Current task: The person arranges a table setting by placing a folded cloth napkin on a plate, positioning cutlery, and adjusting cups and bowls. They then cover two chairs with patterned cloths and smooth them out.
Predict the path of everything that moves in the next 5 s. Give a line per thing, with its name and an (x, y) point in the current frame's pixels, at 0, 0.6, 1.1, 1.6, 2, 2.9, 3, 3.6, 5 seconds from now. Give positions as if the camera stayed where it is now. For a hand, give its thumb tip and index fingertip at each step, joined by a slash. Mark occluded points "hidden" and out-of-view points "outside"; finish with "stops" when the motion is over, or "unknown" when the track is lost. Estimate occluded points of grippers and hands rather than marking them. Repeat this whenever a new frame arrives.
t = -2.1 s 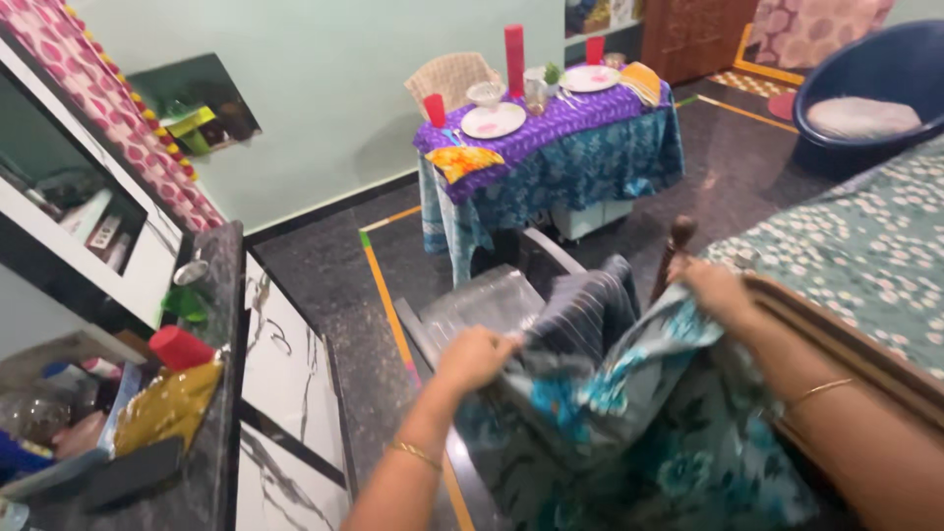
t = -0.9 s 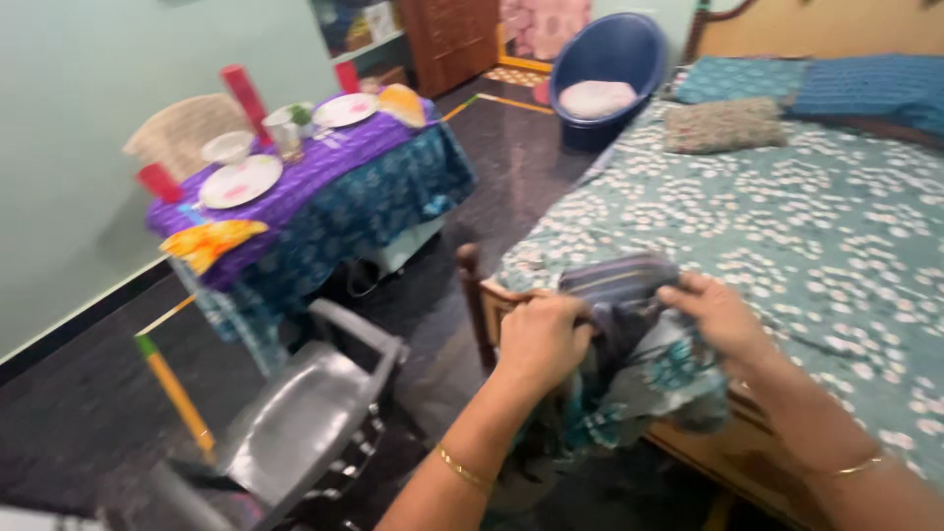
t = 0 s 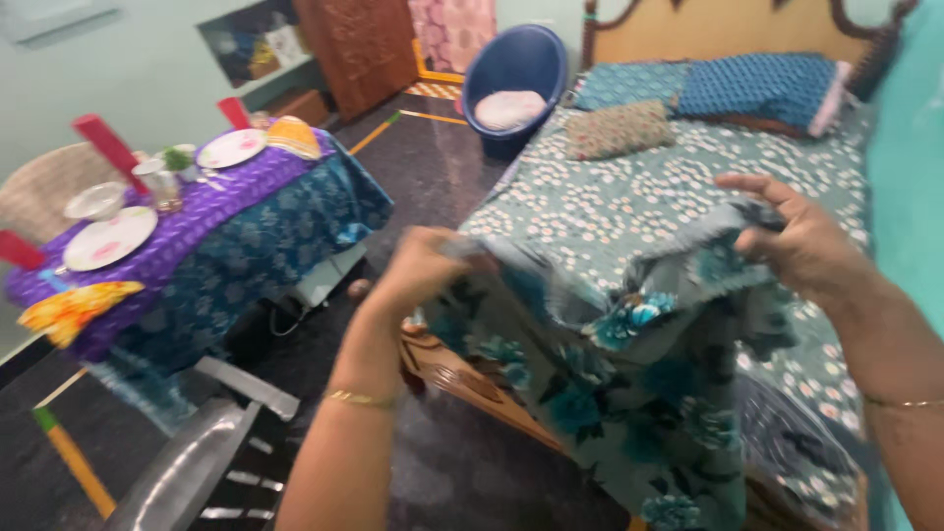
grey cloth with blue flowers: (619, 369) (358, 467) outside (39, 379) (219, 464) (221, 459) (185, 452) (168, 460) (182, 445)
left hand: (483, 268)/(486, 265) outside outside outside outside/(17, 524) outside outside outside (49, 530)/outside
right hand: (729, 252)/(724, 203) (458, 259)/(431, 246) (404, 275)/(390, 268) (51, 95)/(16, 33) (262, 368)/(253, 325) (205, 321)/(200, 323) (166, 297)/(155, 289) (230, 392)/(231, 379) (229, 324)/(229, 314)

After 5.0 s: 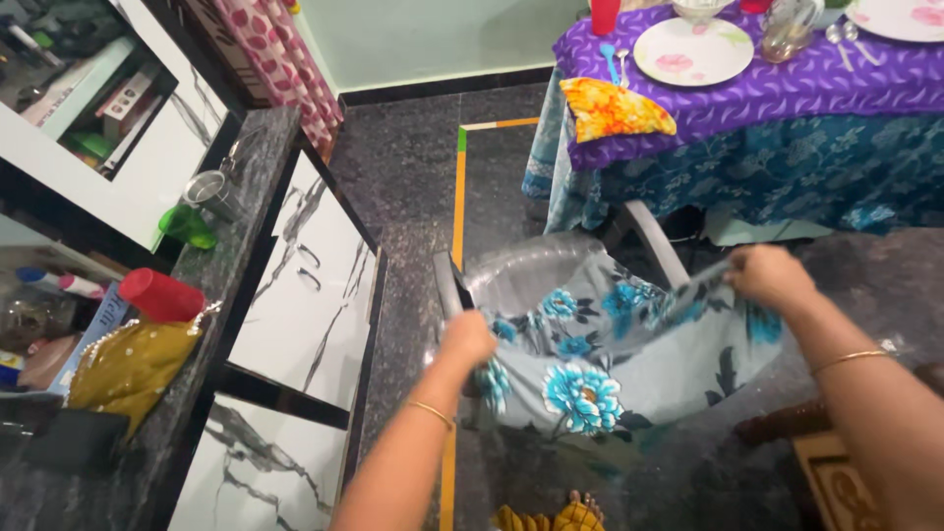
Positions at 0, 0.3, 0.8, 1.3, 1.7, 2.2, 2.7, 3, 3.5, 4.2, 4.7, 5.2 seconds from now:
grey cloth with blue flowers: (605, 361) (597, 303) (547, 270) (586, 322) (559, 321) (551, 332) (552, 307) (573, 313) (586, 327) (516, 185) (516, 234) (520, 238)
left hand: (490, 337)/(479, 330) (459, 243)/(448, 240) (426, 224)/(413, 221) (536, 332)/(531, 327) (520, 336)/(518, 328) (496, 285)/(497, 259) (498, 254)/(495, 242) (514, 271)/(510, 257) (515, 315)/(512, 311) (470, 126)/(471, 116) (486, 202)/(490, 194) (526, 286)/(548, 257)
right hand: (727, 280)/(732, 265) (728, 192)/(733, 180) (653, 181)/(660, 166) (666, 291)/(732, 263) (710, 288)/(719, 304) (650, 263)/(667, 260) (582, 228)/(593, 224) (585, 270)/(594, 264) (580, 296)/(588, 285) (535, 147)/(545, 126) (549, 206)/(553, 195) (609, 250)/(644, 219)

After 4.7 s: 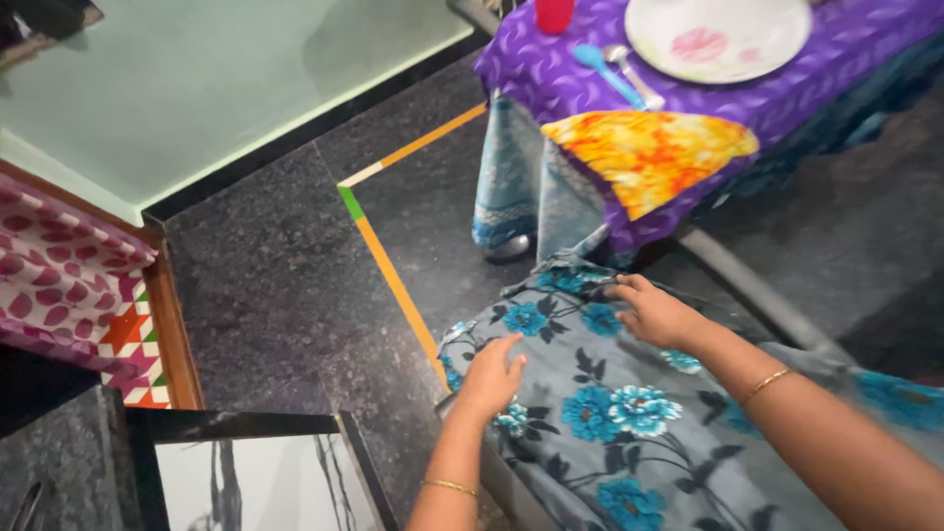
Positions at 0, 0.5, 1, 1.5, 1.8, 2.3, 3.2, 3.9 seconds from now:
grey cloth with blue flowers: (619, 413) (737, 513) outside outside outside outside outside (788, 518)
grey plastic armchair: (708, 302) (708, 302) (619, 453) (734, 497) (778, 514) (783, 499) stops
left hand: (523, 361)/(518, 338) outside/(808, 526) outside outside outside outside (578, 450)/(563, 451) (657, 529)/(620, 451)
right hand: (619, 319)/(610, 294) (893, 446)/outside outside outside outside outside (669, 439)/(676, 430) (647, 425)/(663, 390)

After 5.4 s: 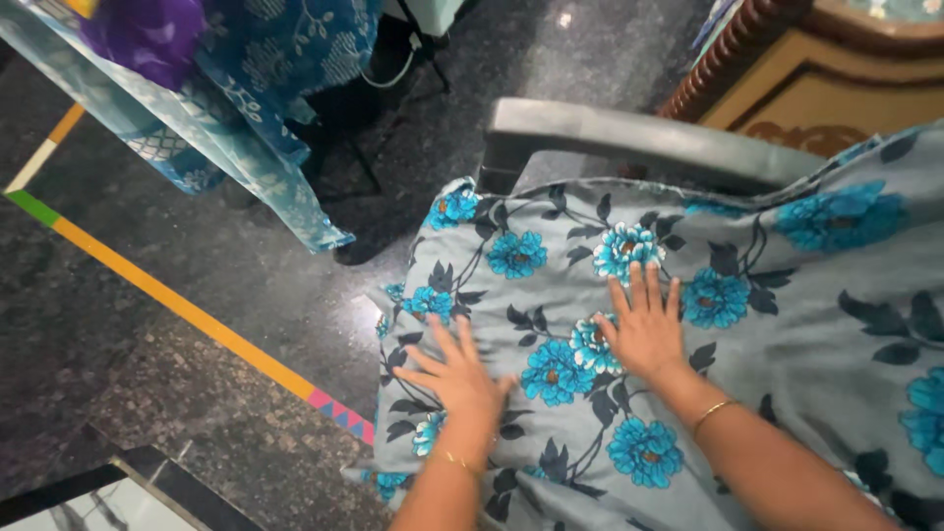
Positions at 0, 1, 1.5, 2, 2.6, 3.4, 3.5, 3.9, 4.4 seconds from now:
grey cloth with blue flowers: (664, 347) (570, 315) (623, 353) outside outside outside (932, 518) outside outside
grey plastic armchair: (649, 324) (649, 324) (649, 324) (649, 324) (649, 324) (649, 324) (649, 324) (649, 324) (547, 355)
left hand: (515, 380)/(460, 318) (412, 472)/(386, 465) (429, 494)/(361, 438) outside outside outside outside outside outside
right hand: (599, 317)/(616, 275) (393, 266)/(381, 231) (439, 346)/(437, 281) outside outside outside outside outside outside

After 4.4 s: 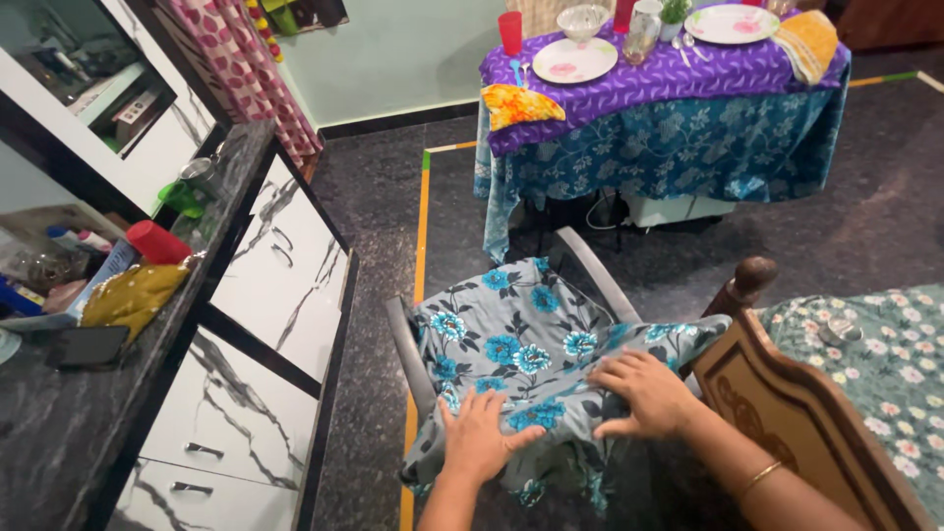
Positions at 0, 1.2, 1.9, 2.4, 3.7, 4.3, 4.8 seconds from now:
grey cloth with blue flowers: (531, 369) (540, 269) (599, 241) (636, 234) (728, 212) (739, 208) (716, 217)
grey plastic armchair: (516, 369) (552, 282) (587, 248) (618, 245) (696, 220) (712, 216) (695, 226)
left hand: (540, 433)/(500, 396) (511, 318)/(523, 310) (572, 294)/(580, 282) (627, 315)/(648, 286) (779, 257)/(760, 236) (753, 256)/(753, 232) (749, 260)/(740, 241)
right hand: (603, 421)/(593, 369) (601, 336)/(601, 304) (722, 262)/(712, 245) (772, 258)/(756, 234) (838, 249)/(824, 228) (816, 239)/(818, 223) (809, 244)/(800, 225)

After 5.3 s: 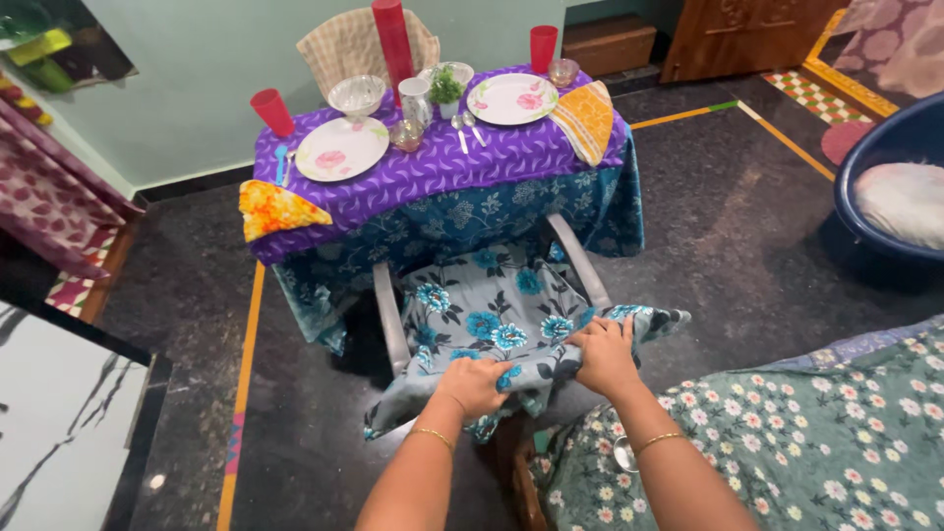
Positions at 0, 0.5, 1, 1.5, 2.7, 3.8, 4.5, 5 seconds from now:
grey cloth with blue flowers: (501, 336) (495, 339) (449, 328) (449, 328) hidden hidden hidden hidden
grey plastic armchair: (494, 327) (493, 324) (472, 323) (472, 323) hidden hidden hidden hidden
left hand: (507, 396)/(510, 367) (478, 408)/(476, 348) (328, 391)/(313, 316) (68, 332)/(19, 262) (100, 90)/(99, 62) (231, 13)/outside (315, 65)/(337, 49) (328, 73)/(337, 75)
right hand: (576, 374)/(569, 348) (588, 377)/(570, 313) (426, 316)/(440, 258) (149, 265)/(172, 202) (147, 79)/(158, 46) (256, 7)/outside (323, 42)/(342, 21) (339, 49)/(361, 46)

